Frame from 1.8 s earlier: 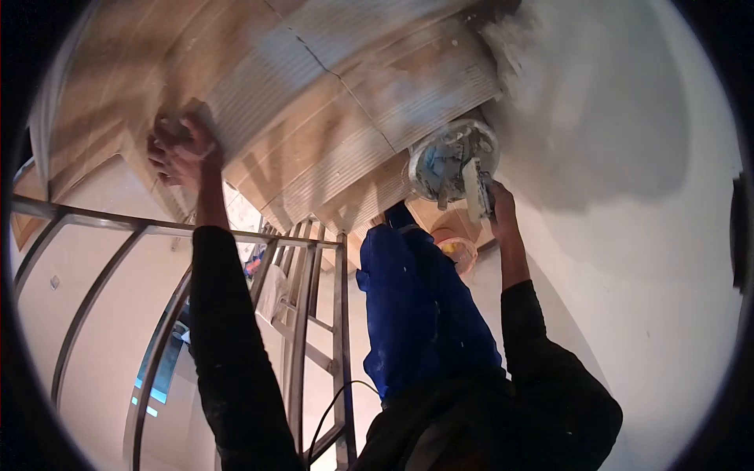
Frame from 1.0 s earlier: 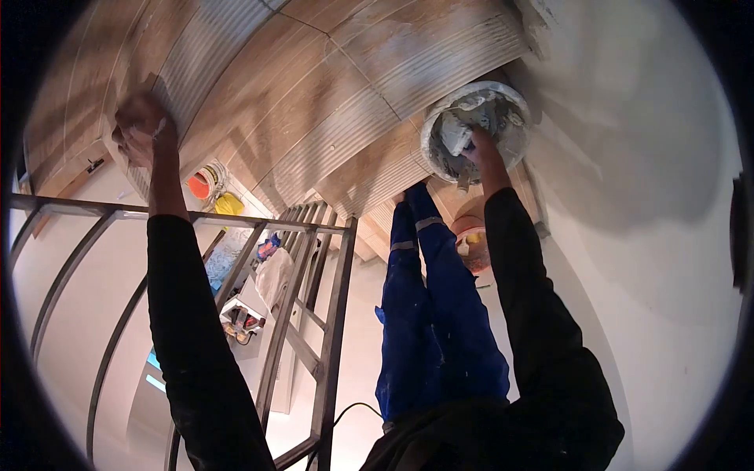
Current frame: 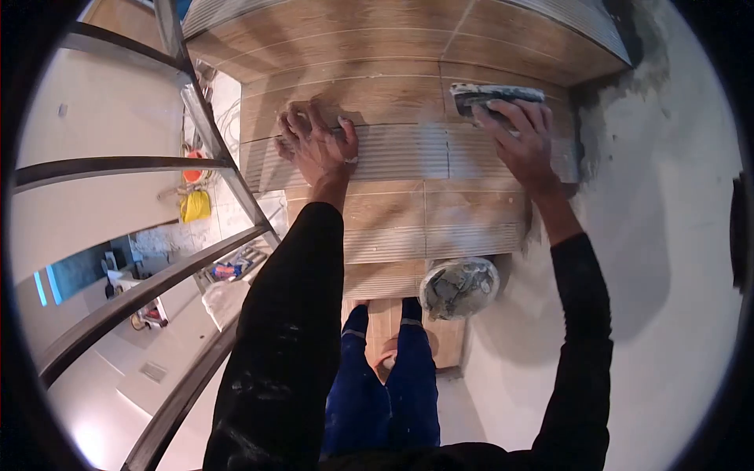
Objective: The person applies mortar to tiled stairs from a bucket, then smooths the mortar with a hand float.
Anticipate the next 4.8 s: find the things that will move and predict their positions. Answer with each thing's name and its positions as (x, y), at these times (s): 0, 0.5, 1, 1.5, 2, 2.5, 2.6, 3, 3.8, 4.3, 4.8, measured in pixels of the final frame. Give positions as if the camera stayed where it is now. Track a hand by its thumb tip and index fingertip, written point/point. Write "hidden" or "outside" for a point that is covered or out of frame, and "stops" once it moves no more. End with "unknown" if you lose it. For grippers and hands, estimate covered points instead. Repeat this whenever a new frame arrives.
mortar-covered hand float: (497, 99) (522, 70) (456, 64) (465, 75) (491, 75) (462, 53) (476, 44) (492, 81) (491, 72) (514, 60) (548, 42)
right hand: (496, 131)/(481, 111) (520, 94)/(510, 71) (460, 91)/(457, 61) (455, 82)/(476, 78) (476, 82)/(513, 81) (449, 58)/(464, 57) (466, 49)/(479, 49) (494, 89)/(509, 87) (480, 75)/(495, 74) (505, 65)/(519, 67) (535, 59)/(551, 45)

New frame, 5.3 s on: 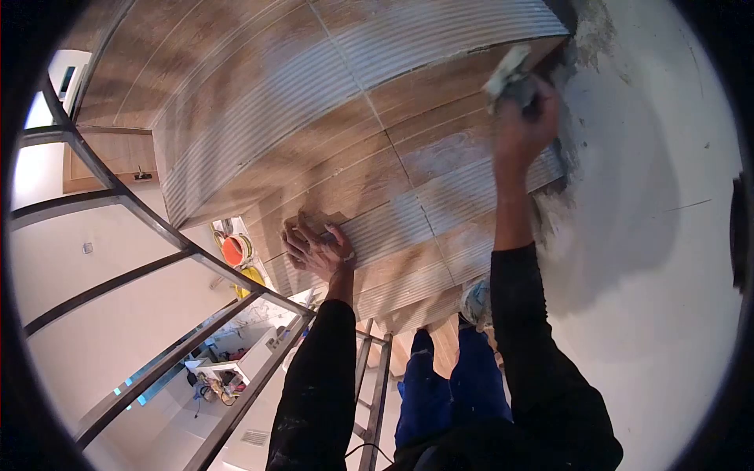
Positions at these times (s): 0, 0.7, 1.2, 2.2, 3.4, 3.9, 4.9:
mortar-covered hand float: (510, 78) (540, 56) (417, 107) (445, 93) (494, 70) (506, 69) (536, 73)
right hand: (507, 92)/(524, 78) (559, 40)/(545, 40) (425, 133)/(425, 89) (466, 109)/(472, 78) (488, 84)/(502, 65) (502, 86)/(515, 67) (530, 85)/(545, 72)

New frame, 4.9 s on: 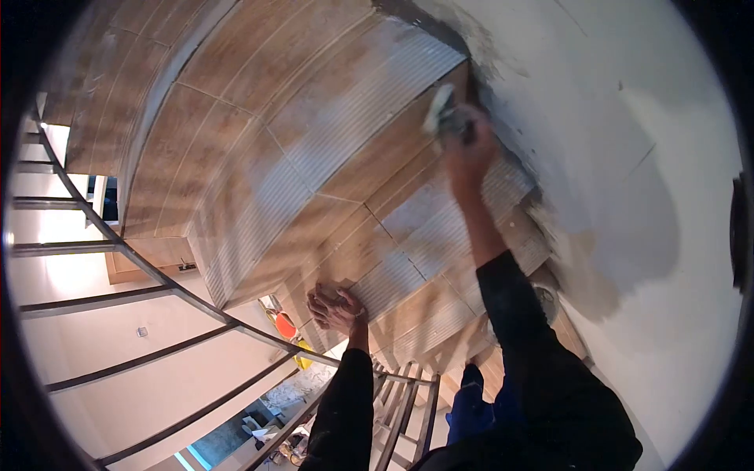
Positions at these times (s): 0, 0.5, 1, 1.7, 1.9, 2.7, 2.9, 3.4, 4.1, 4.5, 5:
mortar-covered hand float: (445, 115) (440, 98) (450, 100) (452, 134) (449, 98) (462, 134) (460, 101) (437, 112) (427, 113) (437, 120) (402, 159)
right hand: (444, 130)/(454, 110) (443, 118)/(450, 96) (454, 106)/(460, 89) (444, 147)/(456, 128) (450, 110)/(457, 88) (464, 145)/(476, 124) (464, 113)/(473, 89) (434, 127)/(456, 103) (424, 132)/(432, 106) (432, 110)/(434, 100) (413, 173)/(414, 143)

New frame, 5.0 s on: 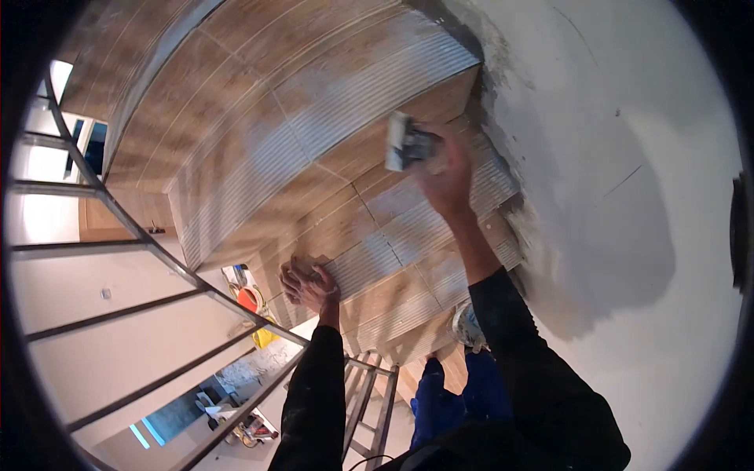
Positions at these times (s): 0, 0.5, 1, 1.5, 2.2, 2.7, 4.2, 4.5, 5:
mortar-covered hand float: (406, 141) (441, 124) (410, 130) (436, 123) (467, 101) (473, 94) (472, 97) (464, 103) (473, 97)
right hand: (413, 157)/(421, 128) (441, 134)/(445, 118) (415, 141)/(427, 119) (432, 133)/(449, 116) (460, 115)/(477, 99) (472, 102)/(486, 90) (476, 105)/(486, 88) (468, 111)/(476, 94) (476, 109)/(486, 94)

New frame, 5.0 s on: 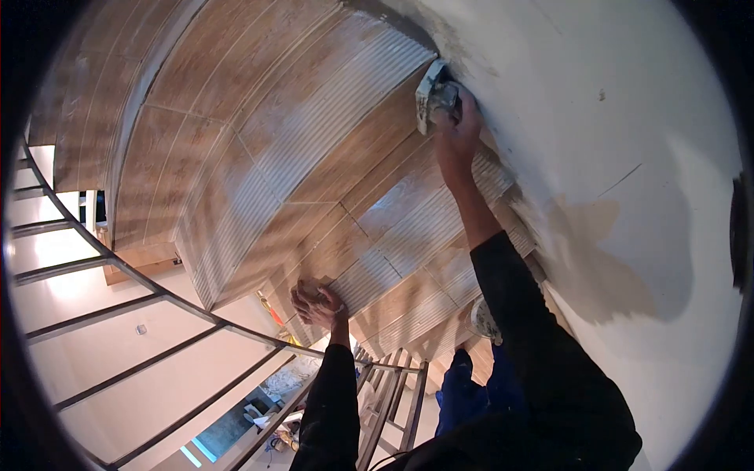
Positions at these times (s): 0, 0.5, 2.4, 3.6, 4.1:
mortar-covered hand float: (435, 95) (410, 284) (513, 319) (364, 211) (369, 254)
right hand: (440, 109)/(449, 88) (420, 296)/(411, 271) (518, 326)/(512, 313) (376, 212)/(360, 193) (371, 246)/(357, 237)

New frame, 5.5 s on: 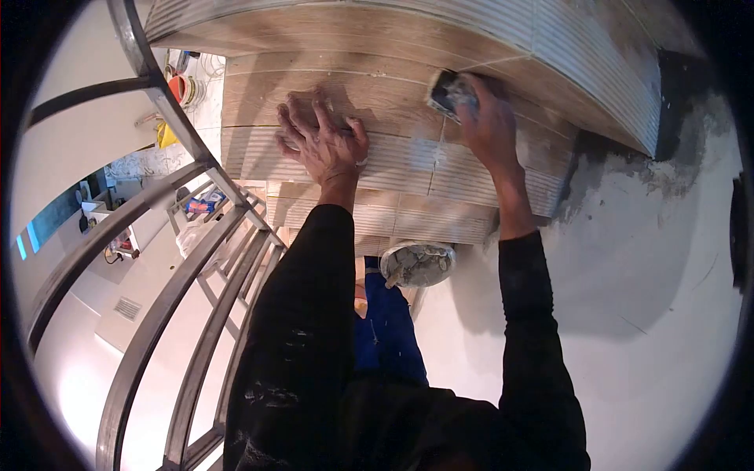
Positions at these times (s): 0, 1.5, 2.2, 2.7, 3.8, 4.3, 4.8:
mortar-covered hand float: (452, 94) (514, 136) (548, 151) (539, 117) (486, 93) (538, 128) (466, 113)
right hand: (461, 99)/(472, 72) (526, 141)/(519, 133) (549, 163)/(559, 152) (529, 119)/(548, 126) (479, 98)/(494, 102) (554, 135)/(546, 127) (492, 119)/(482, 112)

